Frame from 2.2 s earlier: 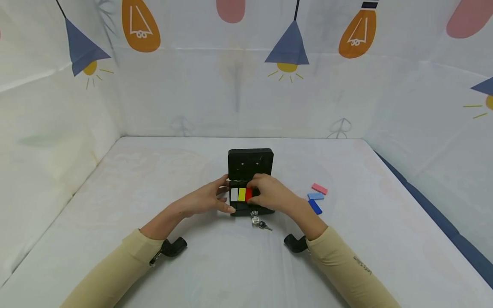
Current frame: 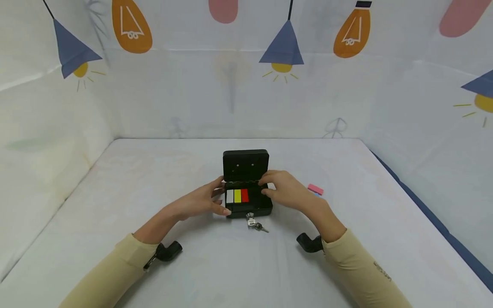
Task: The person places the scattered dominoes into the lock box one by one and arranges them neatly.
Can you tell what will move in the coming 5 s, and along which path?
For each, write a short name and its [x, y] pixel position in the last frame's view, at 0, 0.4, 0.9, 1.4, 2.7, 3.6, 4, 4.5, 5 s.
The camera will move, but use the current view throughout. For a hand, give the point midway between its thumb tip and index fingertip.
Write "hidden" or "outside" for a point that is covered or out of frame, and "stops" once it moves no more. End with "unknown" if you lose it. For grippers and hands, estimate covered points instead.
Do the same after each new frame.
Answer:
pink domino: [316, 189] [315, 189] [315, 189] [314, 188] [316, 190] [315, 188] [310, 186] [299, 187] [291, 187]
right hand: [261, 191] [272, 188] [297, 187] [314, 190] [319, 192] [317, 192] [311, 189] [301, 189] [293, 189]

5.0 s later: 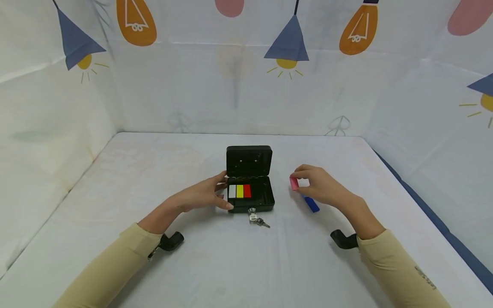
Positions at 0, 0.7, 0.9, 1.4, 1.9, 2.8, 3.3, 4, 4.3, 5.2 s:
pink domino: [294, 184] [285, 184] [282, 184] [269, 185] [258, 187] [253, 191] stops
right hand: [295, 185] [284, 187] [281, 188] [268, 187] [258, 190] [253, 195] [251, 196] [255, 191] [260, 188] [289, 183]

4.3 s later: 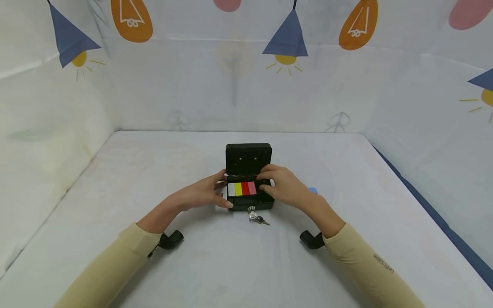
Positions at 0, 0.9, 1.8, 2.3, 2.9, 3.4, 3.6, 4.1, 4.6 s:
right hand: [260, 186] [288, 181] [307, 186] [310, 190] [307, 190] [310, 190] [310, 190] [302, 189] [302, 190]

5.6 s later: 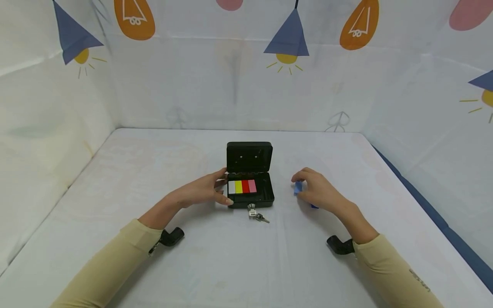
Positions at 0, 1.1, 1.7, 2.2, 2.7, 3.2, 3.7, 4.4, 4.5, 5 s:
light blue domino: [298, 187] [282, 183] [268, 182] [261, 186] stops
right hand: [298, 189] [281, 186] [267, 184] [261, 188] [259, 190] [257, 190] [256, 190] [263, 185] [265, 184] [281, 182]

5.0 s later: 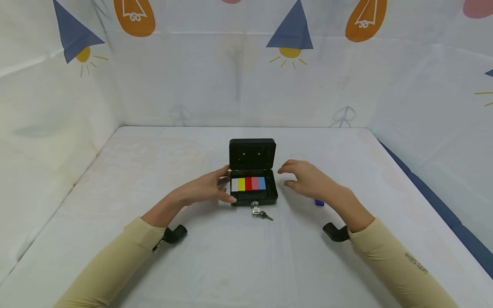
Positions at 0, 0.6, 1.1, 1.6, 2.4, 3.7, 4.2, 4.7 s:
dark blue domino: [320, 202] [320, 202] [320, 202] [320, 198] [319, 198] [302, 195] [294, 190] [285, 186]
right hand: [283, 180] [302, 179] [313, 183] [319, 197] [322, 201] [305, 196] [296, 192] [287, 187]

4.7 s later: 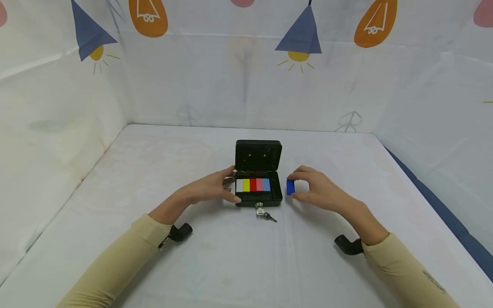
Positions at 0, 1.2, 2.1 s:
dark blue domino: [290, 187] [274, 183] [272, 185]
right hand: [291, 189] [274, 186] [274, 187]

